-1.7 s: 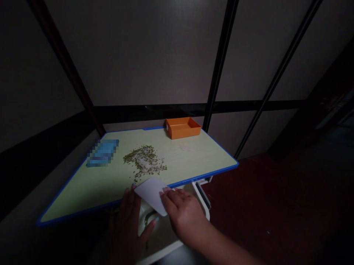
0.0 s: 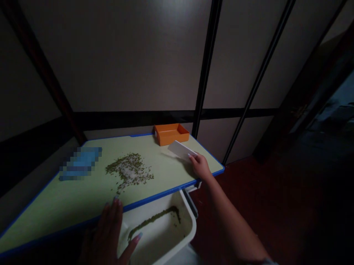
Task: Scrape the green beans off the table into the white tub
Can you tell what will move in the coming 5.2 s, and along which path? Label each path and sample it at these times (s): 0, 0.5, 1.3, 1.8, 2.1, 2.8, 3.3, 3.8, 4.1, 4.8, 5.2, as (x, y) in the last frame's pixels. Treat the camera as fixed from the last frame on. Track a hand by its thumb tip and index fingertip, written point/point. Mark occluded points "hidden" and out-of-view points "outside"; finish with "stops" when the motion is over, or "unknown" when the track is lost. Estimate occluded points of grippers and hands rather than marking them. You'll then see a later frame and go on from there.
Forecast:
white plastic scraper: (182, 152) (174, 159) (157, 158) (154, 162) (155, 164) (159, 163) (168, 163) (169, 164) (169, 164) (179, 154) (176, 156)
right hand: (188, 155)/(185, 157) (180, 157)/(181, 158) (163, 154)/(164, 148) (160, 158)/(159, 151) (160, 160)/(159, 153) (163, 158)/(163, 152) (175, 159)/(174, 152) (175, 161)/(175, 153) (175, 161)/(175, 154) (183, 154)/(185, 148) (183, 153)/(186, 149)

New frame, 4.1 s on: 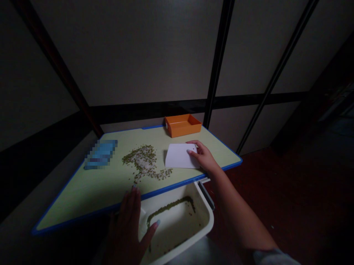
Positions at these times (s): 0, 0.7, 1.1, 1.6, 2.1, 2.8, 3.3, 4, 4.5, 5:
white plastic scraper: (182, 155) (191, 145) (189, 146) (197, 142) (193, 144) (182, 152) (187, 154) (184, 157) (186, 157) (188, 161)
right hand: (188, 152)/(187, 145) (196, 145)/(197, 138) (196, 144)/(199, 139) (205, 141)/(206, 137) (199, 143)/(199, 138) (190, 149)/(188, 143) (193, 149)/(191, 141) (191, 150)/(189, 143) (193, 150)/(191, 143) (193, 154)/(191, 146)

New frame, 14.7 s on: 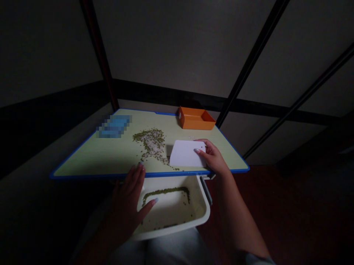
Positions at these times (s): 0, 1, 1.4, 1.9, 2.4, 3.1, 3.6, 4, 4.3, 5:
right hand: (196, 151)/(196, 143) (197, 150)/(197, 144) (195, 151)/(197, 146) (196, 150)/(200, 148) (197, 150)/(201, 147) (197, 150)/(201, 148) (195, 151)/(199, 150) (193, 154)/(193, 144) (191, 157)/(189, 146) (196, 151)/(198, 142)

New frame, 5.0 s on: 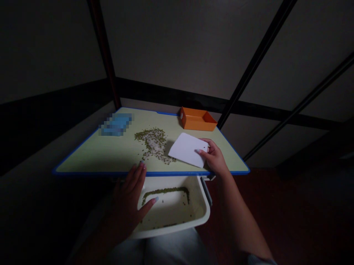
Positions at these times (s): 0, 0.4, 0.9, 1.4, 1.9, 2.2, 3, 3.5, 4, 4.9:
white plastic scraper: (189, 149) (195, 145) (191, 149) (192, 149) (192, 150) (193, 149) (196, 150) (191, 152) (193, 149) (195, 153)
right hand: (197, 151)/(199, 142) (203, 144)/(206, 145) (198, 147)/(203, 147) (199, 147)/(204, 148) (199, 147)/(204, 148) (201, 146)/(206, 147) (204, 147)/(209, 148) (198, 149)/(204, 151) (200, 146)/(205, 147) (205, 146)/(207, 149)

